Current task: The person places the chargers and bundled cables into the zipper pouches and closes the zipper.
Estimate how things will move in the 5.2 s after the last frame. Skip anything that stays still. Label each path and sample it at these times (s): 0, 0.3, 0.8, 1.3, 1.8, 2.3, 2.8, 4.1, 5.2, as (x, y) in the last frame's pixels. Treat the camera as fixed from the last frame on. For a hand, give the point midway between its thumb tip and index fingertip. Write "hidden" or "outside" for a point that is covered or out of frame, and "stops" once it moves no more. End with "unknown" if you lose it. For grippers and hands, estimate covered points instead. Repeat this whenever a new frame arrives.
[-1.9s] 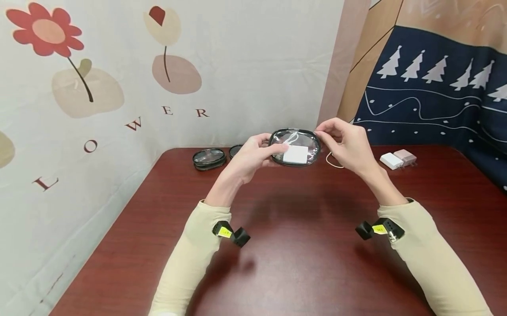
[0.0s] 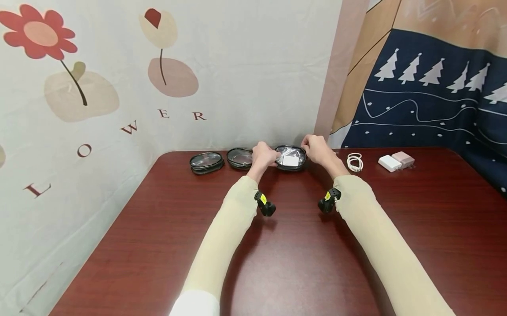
clear zipper pouch with black trim: (241, 158) (241, 158) (241, 158) (241, 158) (241, 158) (241, 158) (248, 160) (247, 151) (264, 155)
bundled white cable: (331, 163) (331, 163) (331, 163) (331, 163) (331, 163) (331, 163) (332, 161) (335, 155) (331, 146)
left hand: (271, 155) (268, 156) (267, 154) (265, 147) (255, 149) (244, 157) (239, 158) (239, 149) (255, 151)
right hand: (296, 147) (296, 148) (301, 145) (308, 146) (315, 145) (323, 159) (326, 164) (329, 157) (326, 147)

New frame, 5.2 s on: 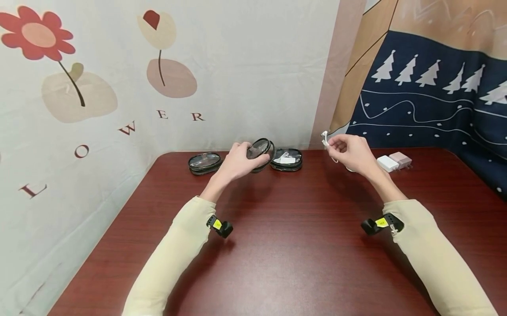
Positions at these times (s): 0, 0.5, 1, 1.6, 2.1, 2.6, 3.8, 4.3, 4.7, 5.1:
clear zipper pouch with black trim: (260, 154) (269, 158) (277, 162) (287, 166) (290, 168) (290, 166) (292, 168) stops
bundled white cable: (329, 147) (325, 147) (320, 148) (307, 154) (300, 154) (298, 159) (295, 172) (293, 175) stops
left hand: (253, 152) (258, 160) (268, 158) (276, 161) (281, 162) (278, 158) (283, 158) (281, 159) (285, 164) (286, 163)
right hand: (323, 148) (318, 148) (313, 150) (299, 155) (294, 156) (291, 160) (288, 169) (286, 171) (288, 167) (292, 163)

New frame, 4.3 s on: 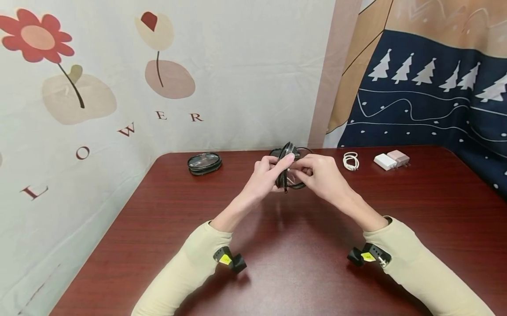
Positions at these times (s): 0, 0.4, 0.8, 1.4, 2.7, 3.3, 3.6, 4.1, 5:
right hand: (284, 170) (286, 166) (290, 162) (309, 145) (371, 139) (378, 151) (380, 155) (378, 162) (378, 162)

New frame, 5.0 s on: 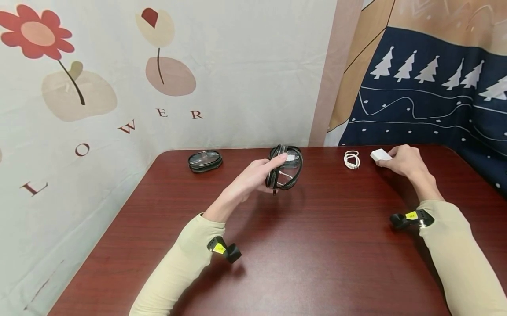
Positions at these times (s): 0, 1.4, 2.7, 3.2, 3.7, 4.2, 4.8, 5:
clear zipper pouch with black trim: (284, 168) (282, 167) (286, 170) (289, 173) stops
bundled white cable: (284, 176) (283, 174) (287, 177) (290, 181) (293, 183) hidden hidden hidden
white charger: (381, 156) (355, 136) (311, 153) (303, 162) (301, 167) (298, 170) (294, 172) (294, 172)
left hand: (278, 163) (276, 161) (280, 164) (285, 167) stops
right hand: (379, 161) (351, 140) (306, 158) (299, 165) (294, 167) (291, 170) (288, 174) (288, 176)

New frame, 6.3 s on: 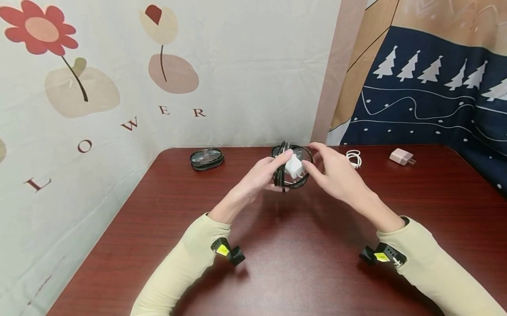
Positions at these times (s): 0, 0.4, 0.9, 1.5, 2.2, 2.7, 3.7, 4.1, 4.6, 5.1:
clear zipper pouch with black trim: (292, 167) (293, 167) (291, 167) (291, 171) (294, 171) (295, 169) (291, 162) (278, 148) stops
bundled white cable: (290, 178) (290, 179) hidden hidden (288, 178) (289, 178) (285, 159) hidden hidden hidden
white charger: (294, 167) (295, 167) (294, 171) (289, 168) (295, 170) (297, 166) (290, 159) (276, 147) stops
left hand: (286, 161) (287, 161) (291, 163) (290, 169) (287, 162) (286, 165) (284, 162) (271, 148) stops
right hand: (299, 155) (300, 158) (293, 161) (293, 161) (297, 162) (300, 155) (302, 148) (293, 158) (285, 173) (289, 168)

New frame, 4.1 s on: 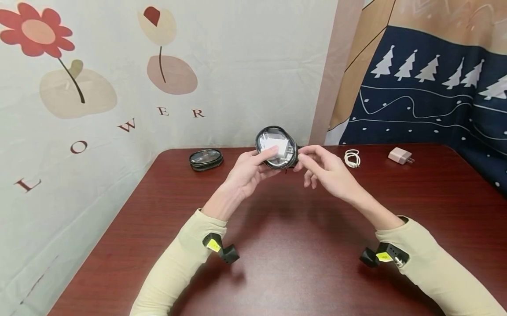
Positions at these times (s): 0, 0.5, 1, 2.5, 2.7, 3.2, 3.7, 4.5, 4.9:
clear zipper pouch with black trim: (276, 147) (276, 147) (276, 147) (277, 147) (277, 146) (278, 150) (279, 152) (284, 158) (289, 167)
bundled white cable: hidden hidden hidden hidden hidden hidden hidden (280, 163) (284, 175)
white charger: (275, 147) (275, 145) (276, 145) (275, 145) (275, 144) (276, 147) (275, 149) (281, 155) (287, 163)
left hand: (270, 148) (271, 146) (271, 147) (272, 147) (272, 147) (274, 147) (276, 148) (283, 157) (287, 167)
right hand: (292, 157) (284, 172) (288, 167) (302, 153) (302, 152) (296, 157) (297, 163) (304, 154) (307, 151)

